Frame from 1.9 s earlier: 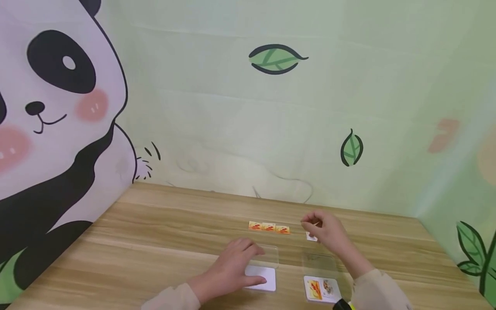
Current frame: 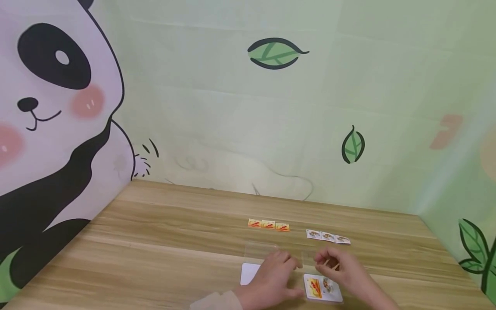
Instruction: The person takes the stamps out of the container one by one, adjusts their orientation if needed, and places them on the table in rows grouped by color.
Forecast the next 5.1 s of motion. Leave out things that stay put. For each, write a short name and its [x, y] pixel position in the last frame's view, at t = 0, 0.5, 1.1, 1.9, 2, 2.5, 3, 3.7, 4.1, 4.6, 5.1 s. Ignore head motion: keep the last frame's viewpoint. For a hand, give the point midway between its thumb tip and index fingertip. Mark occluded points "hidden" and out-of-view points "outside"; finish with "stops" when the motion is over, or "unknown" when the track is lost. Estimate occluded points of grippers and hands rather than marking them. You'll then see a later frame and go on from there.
yellow stamp with red design: [315, 288] [315, 288] [315, 288] [315, 289] [315, 289] [316, 288] [315, 288] [320, 286] [321, 282] [322, 279] [322, 274]
right hand: [307, 255] [306, 263] [304, 271] [305, 274] [305, 273] [306, 270] [305, 268] [309, 266] [312, 262] [316, 261] [319, 257]

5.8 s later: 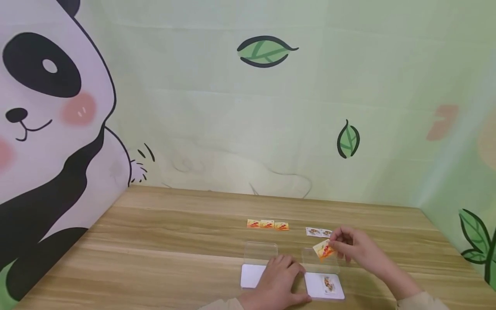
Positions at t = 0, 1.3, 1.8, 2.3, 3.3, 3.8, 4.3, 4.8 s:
yellow stamp with red design: [324, 249] [310, 222] [307, 219] [306, 220] [302, 222] [299, 223] [297, 225] [296, 226]
right hand: [320, 236] [307, 213] [304, 211] [303, 211] [299, 214] [297, 215] stops

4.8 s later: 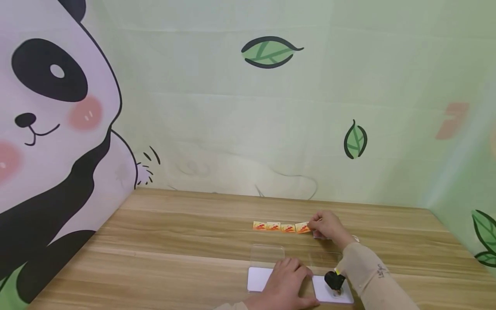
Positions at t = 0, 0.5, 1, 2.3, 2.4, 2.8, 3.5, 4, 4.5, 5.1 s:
right hand: [302, 220] [303, 221] [306, 220] [313, 216] [313, 217] [316, 220] [322, 228] [324, 233] [326, 243] [328, 251]

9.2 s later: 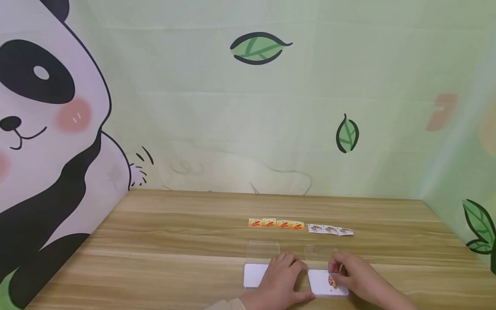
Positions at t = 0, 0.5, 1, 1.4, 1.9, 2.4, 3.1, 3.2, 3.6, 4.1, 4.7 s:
white stamp with brown design: [333, 282] [334, 282] [334, 282] [333, 282] [335, 282] [337, 278] [337, 266] [338, 266] [339, 261] [343, 256] [348, 242]
right hand: [321, 266] [321, 265] [320, 266] [321, 264] [323, 264] [327, 260] [330, 250] [330, 249] [332, 245] [337, 242] [342, 232]

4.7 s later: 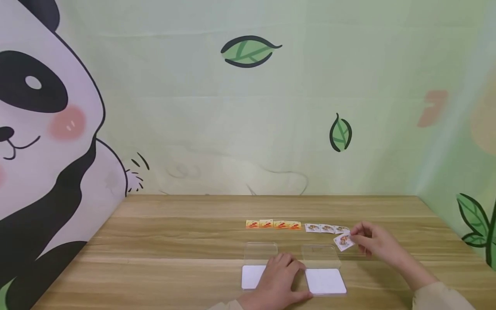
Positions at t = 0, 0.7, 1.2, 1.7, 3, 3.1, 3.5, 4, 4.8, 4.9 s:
white stamp with brown design: [344, 240] [346, 229] [350, 225] [352, 223] [357, 228] stops
right hand: [338, 230] [341, 221] [346, 218] [348, 216] [353, 221] stops

